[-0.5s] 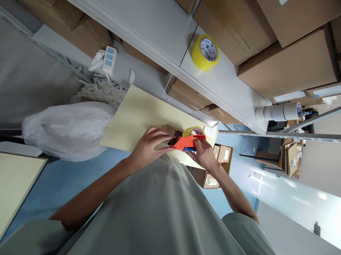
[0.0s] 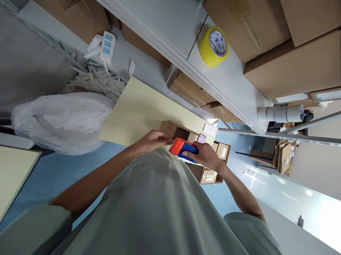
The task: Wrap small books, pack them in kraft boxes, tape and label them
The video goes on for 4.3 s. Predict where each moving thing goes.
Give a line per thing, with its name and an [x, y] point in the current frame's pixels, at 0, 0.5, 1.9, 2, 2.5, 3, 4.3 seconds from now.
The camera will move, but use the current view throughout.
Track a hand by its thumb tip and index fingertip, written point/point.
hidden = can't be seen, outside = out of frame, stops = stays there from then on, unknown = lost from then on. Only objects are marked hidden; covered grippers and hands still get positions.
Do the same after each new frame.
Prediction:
orange and blue tape dispenser: [182, 149] [198, 144] [185, 141] [184, 142] [178, 142] [189, 143] [200, 145]
small kraft box: [179, 134] [179, 134] [173, 135] [172, 135] [176, 134] [176, 136] [187, 137]
left hand: [177, 142]/[173, 143] [162, 128]/[160, 132] [172, 146]/[167, 122] [171, 144]/[172, 122] [167, 136]/[177, 123] [171, 138]/[177, 124] [179, 146]/[177, 129]
right hand: [182, 153]/[191, 152] [195, 146]/[209, 152] [181, 143]/[194, 148] [181, 143]/[193, 148] [175, 143]/[189, 148] [186, 144]/[198, 150] [201, 145]/[203, 146]

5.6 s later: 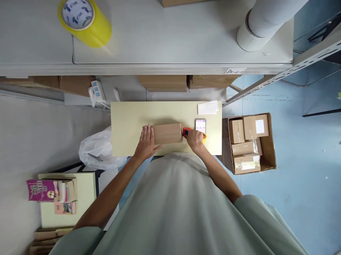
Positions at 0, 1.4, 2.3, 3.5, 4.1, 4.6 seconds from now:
orange and blue tape dispenser: hidden [172, 140] [181, 146] [180, 141] [182, 138] [173, 144]
small kraft box: [166, 133] [148, 130] [148, 129] [148, 130] stops
left hand: [163, 143]/[153, 127] [133, 140]/[127, 129] [162, 128]/[161, 117] [163, 129]/[163, 118] [163, 129]/[162, 118] [167, 134]/[171, 128]

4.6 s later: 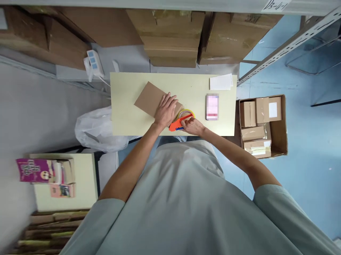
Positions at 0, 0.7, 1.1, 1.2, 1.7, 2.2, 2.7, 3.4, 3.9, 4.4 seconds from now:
orange and blue tape dispenser: [181, 121] [190, 101] [180, 114] [175, 118] [172, 120] [181, 104] [174, 114] [183, 117] [184, 103] [181, 108]
small kraft box: [156, 103] [158, 105] [157, 109] [153, 107] [150, 105] [149, 104] [143, 100] [151, 99] [152, 97] [152, 100]
left hand: [176, 105]/[180, 101] [174, 108]/[178, 104] [157, 97]/[150, 87] [155, 94]/[148, 86] [164, 102]/[164, 94] [164, 101]/[164, 94] [164, 104]/[156, 86] [168, 110]/[173, 106] [169, 108]/[171, 103] [159, 87]/[153, 79]
right hand: [180, 128]/[182, 121] [194, 104]/[195, 99] [186, 116]/[182, 111] [181, 120]/[176, 116] [176, 121]/[174, 120] [184, 106]/[184, 103] [181, 115]/[176, 112] [189, 118]/[186, 116] [185, 104]/[187, 101] [186, 109]/[182, 105]

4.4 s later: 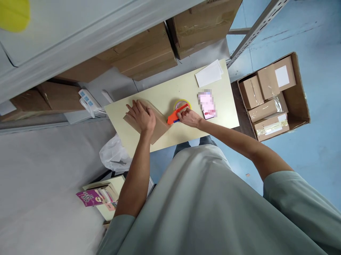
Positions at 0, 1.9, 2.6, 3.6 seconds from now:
orange and blue tape dispenser: [178, 113] [181, 101] outside outside
small kraft box: [148, 122] [145, 130] [109, 181] [149, 129]
left hand: [148, 106]/[141, 100] [170, 119]/[170, 110] unknown
right hand: [182, 116]/[178, 113] [176, 108]/[183, 101] outside [174, 116]/[169, 111]

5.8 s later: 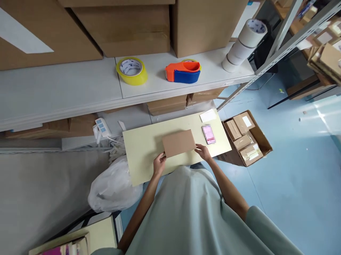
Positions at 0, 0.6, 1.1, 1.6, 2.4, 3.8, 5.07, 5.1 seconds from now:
white adhesive label: [208, 115] [208, 115] [207, 115] [208, 114] [219, 110] [237, 120] [234, 122] [233, 123]
left hand: [166, 157]/[167, 151] [196, 125]/[195, 122] [200, 121]/[198, 117] [201, 117]/[198, 115] [211, 118]/[212, 112] [228, 130]/[227, 133] [233, 133]/[232, 136] [233, 133]/[232, 135]
right hand: [194, 148]/[193, 145] [216, 119]/[215, 119] [214, 116]/[211, 118] [214, 114]/[212, 117] [223, 110]/[221, 113] [244, 120]/[243, 127] [237, 121]/[235, 127] [235, 121]/[233, 127]

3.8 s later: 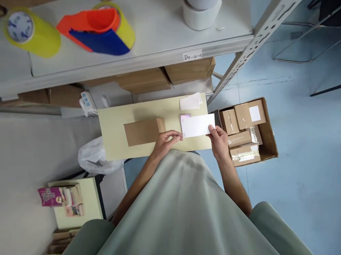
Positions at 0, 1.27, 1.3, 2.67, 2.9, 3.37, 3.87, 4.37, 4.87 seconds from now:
white adhesive label: [198, 125] [184, 130] [183, 131] [124, 147] [103, 149] [86, 162] [89, 163] [112, 150] [122, 149]
label backing paper: hidden hidden hidden [127, 144] [104, 145] [24, 137] hidden hidden hidden
left hand: [180, 137]/[182, 139] [174, 147]/[174, 149] [174, 146]/[175, 149] [118, 150]/[121, 150] [86, 149]/[90, 148] [25, 141]/[15, 141] [74, 143]/[75, 139] [108, 156]/[112, 154] [109, 154]/[116, 152]
right hand: [210, 126]/[211, 134] [195, 126]/[198, 133] [193, 127]/[196, 132] [135, 148]/[140, 150] [112, 153]/[121, 156] [84, 167]/[99, 167] [90, 166]/[103, 166] [115, 163]/[115, 162] [140, 147]/[145, 147]

